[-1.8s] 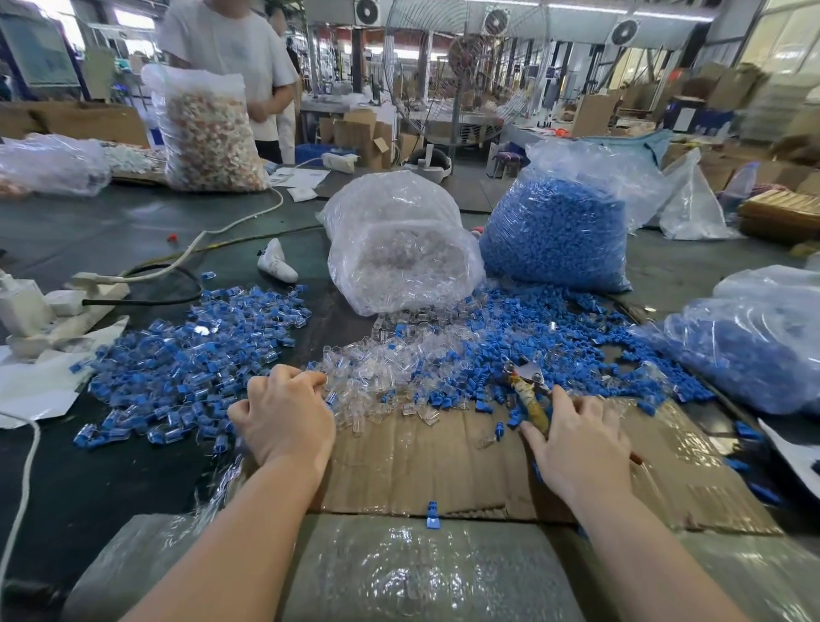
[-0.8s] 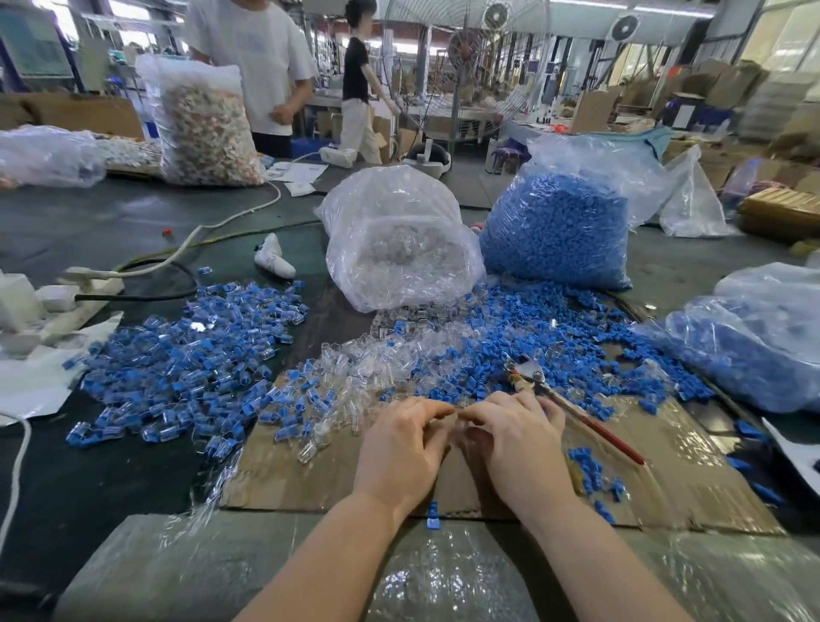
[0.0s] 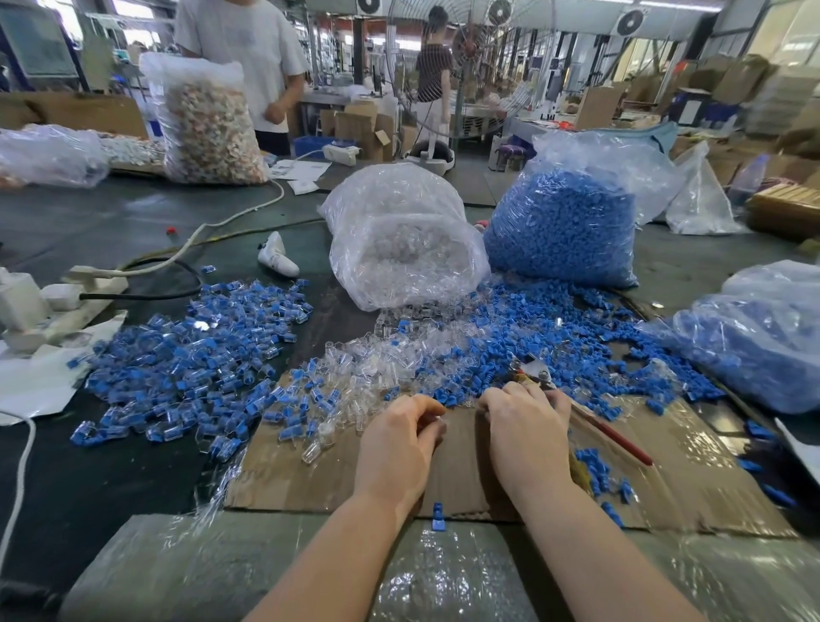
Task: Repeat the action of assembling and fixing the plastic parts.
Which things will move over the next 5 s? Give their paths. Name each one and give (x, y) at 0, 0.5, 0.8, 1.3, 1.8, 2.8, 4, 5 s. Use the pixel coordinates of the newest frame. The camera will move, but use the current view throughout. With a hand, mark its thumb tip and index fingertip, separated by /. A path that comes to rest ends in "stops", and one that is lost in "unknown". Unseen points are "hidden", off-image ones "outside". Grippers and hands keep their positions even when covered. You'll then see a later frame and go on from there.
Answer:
small blue plastic insert: hidden (465, 417) (461, 412) (452, 415) (450, 419) (448, 423) (449, 424) (442, 413)
right hand: (495, 396)/(477, 400) (464, 419)/(458, 415) (469, 423)/(461, 417) (460, 416)/(461, 420) (454, 421)/(457, 426) (445, 430)/(441, 412) (448, 434)/(444, 417) (540, 409)/(577, 403)

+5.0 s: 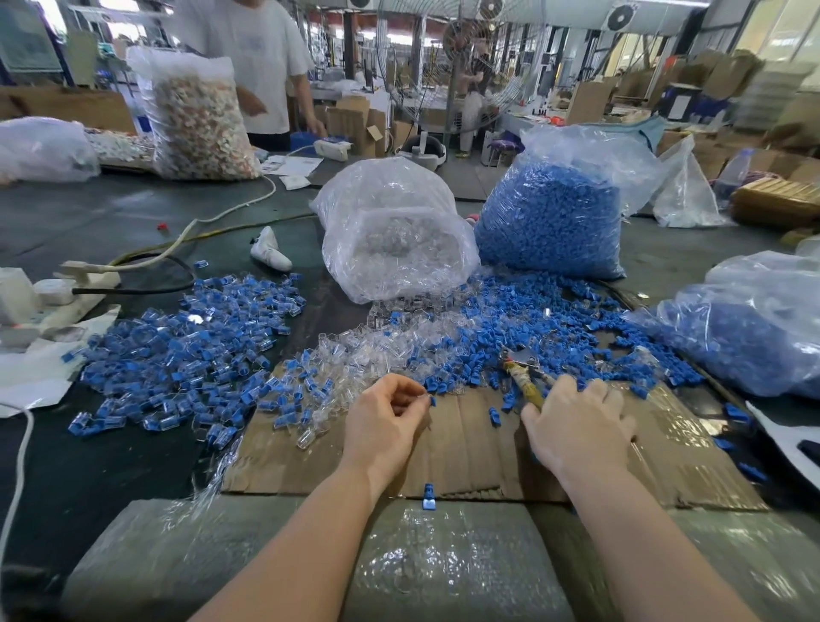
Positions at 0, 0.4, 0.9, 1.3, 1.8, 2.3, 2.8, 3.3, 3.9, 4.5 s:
pliers with yellow and red handles: (528, 387) (466, 386) (458, 396) (459, 397) (459, 398) (472, 380) (535, 376) (532, 381) (529, 388) (529, 388)
small clear plastic housing: (427, 396) (413, 368) (406, 364) (406, 364) (408, 366) (399, 361) hidden hidden hidden hidden
small blue plastic insert: (432, 400) (414, 364) (410, 360) hidden hidden hidden hidden hidden hidden hidden
left hand: (427, 396)/(428, 390) (414, 369)/(412, 366) (401, 367)/(402, 362) (400, 364)/(402, 361) (402, 368)/(403, 364) (396, 359)/(395, 357) (287, 357)/(295, 350) (357, 365)/(362, 349) (422, 392)/(427, 377) (422, 395)/(426, 371)
right hand: (527, 396)/(562, 390) (468, 399)/(481, 424) (478, 444)/(460, 438) (477, 441)/(451, 433) (478, 429)/(464, 438) (469, 426)/(455, 399) (518, 388)/(553, 361) (519, 389)/(561, 361) (513, 380)/(542, 352) (452, 383)/(433, 349)

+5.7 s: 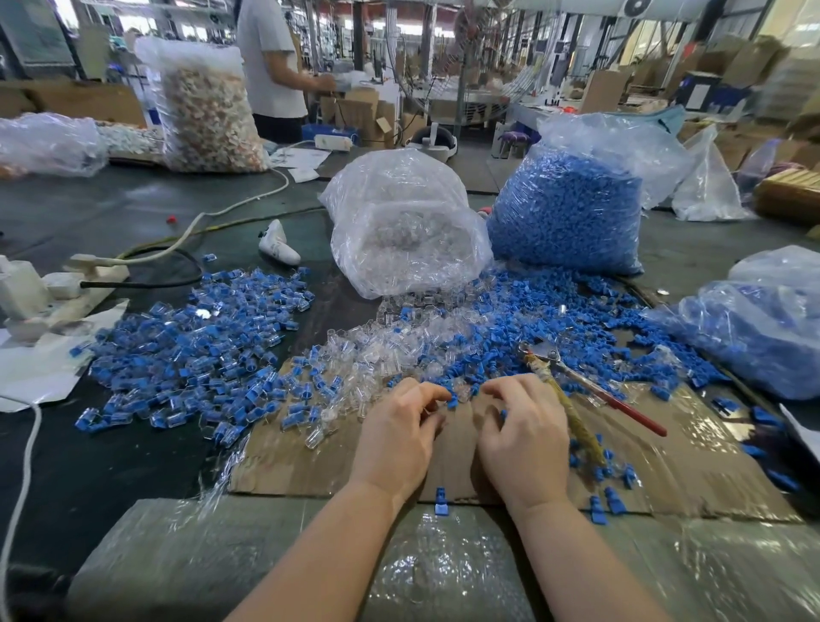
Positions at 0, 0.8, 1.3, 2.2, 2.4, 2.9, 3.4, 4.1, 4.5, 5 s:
small blue plastic insert: hidden (478, 398) (462, 398) (450, 408) (453, 408) (449, 408) (449, 406) (447, 410) (445, 405) (444, 400)
left hand: (449, 405)/(453, 384) (435, 397)/(446, 385) (433, 393)/(438, 393) (443, 407)/(450, 404) (449, 412)/(456, 406) (440, 403)/(449, 402) (443, 403)/(446, 401) (445, 406)/(447, 403) (443, 405)/(445, 401) (440, 398)/(442, 395)
right hand: (489, 413)/(483, 396) (490, 400)/(479, 394) (471, 403)/(466, 399) (457, 413)/(457, 410) (454, 416)/(454, 415) (443, 419)/(443, 402) (444, 419)/(454, 420) (438, 419)/(442, 404) (479, 388)/(487, 368) (549, 400)/(586, 383)

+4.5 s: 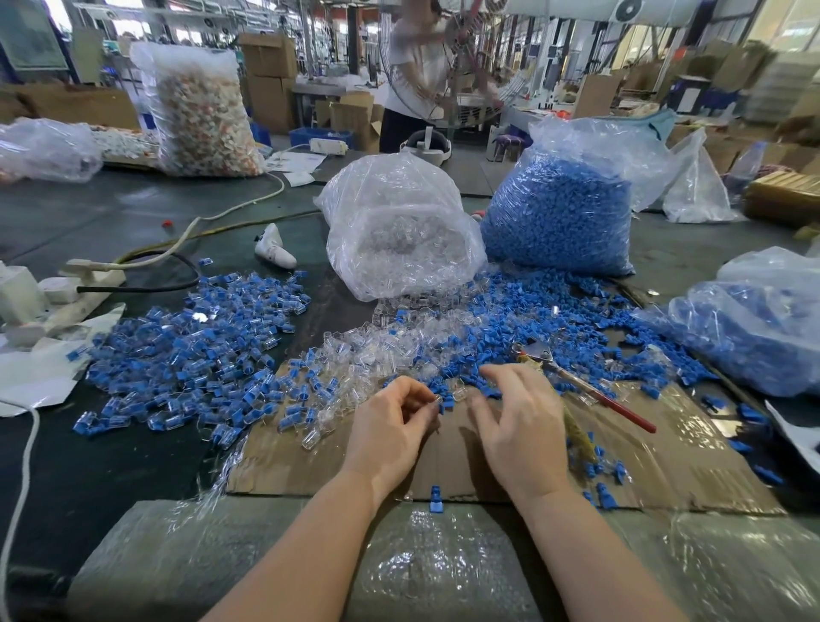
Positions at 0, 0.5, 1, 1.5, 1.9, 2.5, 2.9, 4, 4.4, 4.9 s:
pliers with yellow and red handles: (559, 380) (544, 386) (484, 381) (467, 393) (467, 394) (472, 380) (540, 378) (539, 399) stops
small clear plastic housing: (437, 400) (435, 398) (424, 362) (411, 358) (411, 358) (399, 351) hidden hidden hidden hidden
small blue plastic insert: (439, 405) (439, 401) (426, 361) (415, 354) (414, 353) hidden hidden hidden hidden hidden
left hand: (438, 405)/(440, 402) (435, 399)/(437, 395) (419, 364)/(419, 360) (405, 360)/(408, 357) (404, 358)/(409, 355) (395, 350)/(397, 348) (266, 355)/(276, 345) (436, 398)/(445, 364) (440, 404)/(450, 384) (435, 400)/(437, 360)
right hand: (473, 388)/(481, 369) (542, 399)/(578, 382) (483, 406)/(493, 419) (483, 437)/(467, 426) (476, 434)/(466, 429) (460, 422)/(452, 405) (521, 384)/(562, 356) (472, 401)/(459, 371) (456, 400)/(443, 389) (466, 404)/(453, 394)

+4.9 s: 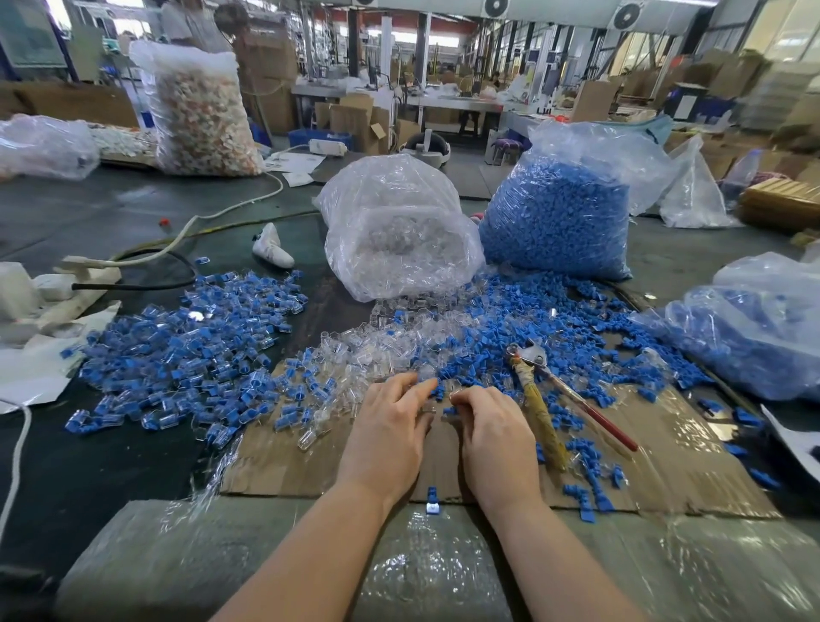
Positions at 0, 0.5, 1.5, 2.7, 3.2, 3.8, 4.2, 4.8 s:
small blue plastic insert: (450, 412) (452, 411) (432, 404) (434, 413) (434, 414) (435, 413) (433, 414) (430, 408)
left hand: (432, 401)/(434, 361) (435, 411)/(440, 392) (426, 403)/(427, 398) (426, 408)/(434, 403) (429, 409)/(435, 403) (434, 410)/(439, 406) (432, 411)/(437, 404) (428, 403)/(433, 399)
right hand: (463, 405)/(451, 395) (462, 401)/(452, 398) (439, 409)/(442, 414) (425, 422)/(430, 408) (424, 420)/(429, 409) (421, 423)/(432, 413) (422, 422)/(429, 411) (521, 405)/(577, 367)

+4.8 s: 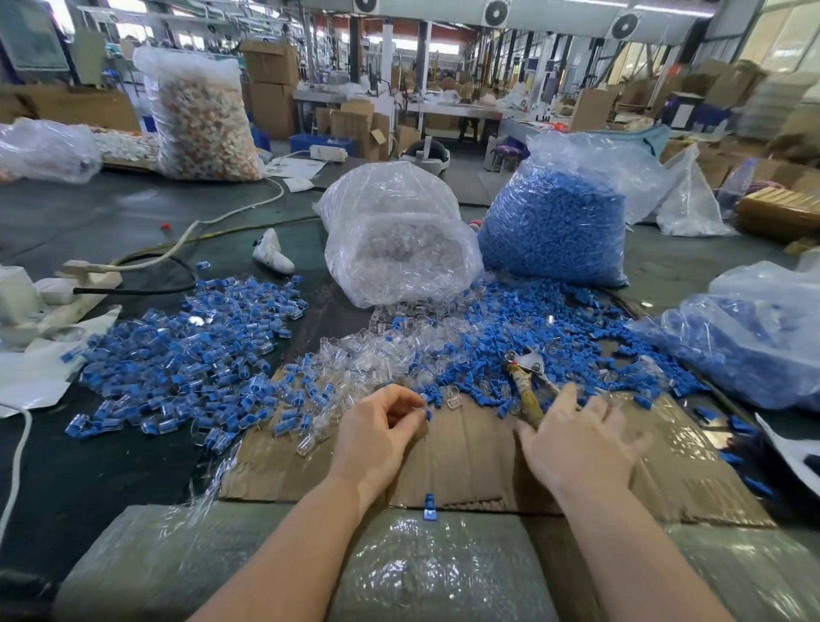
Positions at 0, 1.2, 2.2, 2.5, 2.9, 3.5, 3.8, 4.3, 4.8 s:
pliers with yellow and red handles: (529, 400) (457, 404) (457, 408) (469, 395) (521, 401) (527, 403) (532, 414) stops
small clear plastic housing: (424, 410) (403, 368) (409, 373) (401, 367) hidden hidden hidden hidden hidden
small blue plastic insert: (428, 414) (407, 367) hidden hidden hidden hidden hidden hidden hidden
left hand: (426, 410)/(431, 406) (398, 367)/(401, 364) (401, 374)/(408, 369) (396, 365)/(400, 363) (278, 357)/(286, 350) (406, 385)/(411, 371) (422, 397)/(422, 368) (429, 404)/(434, 376) (431, 407)/(430, 379)
right hand: (518, 412)/(574, 374) (472, 452)/(462, 444) (469, 441)/(462, 440) (448, 430)/(445, 421) (506, 408)/(545, 372) (512, 406)/(556, 376) (492, 395)/(499, 360) (452, 400)/(434, 371) (447, 413)/(449, 375)

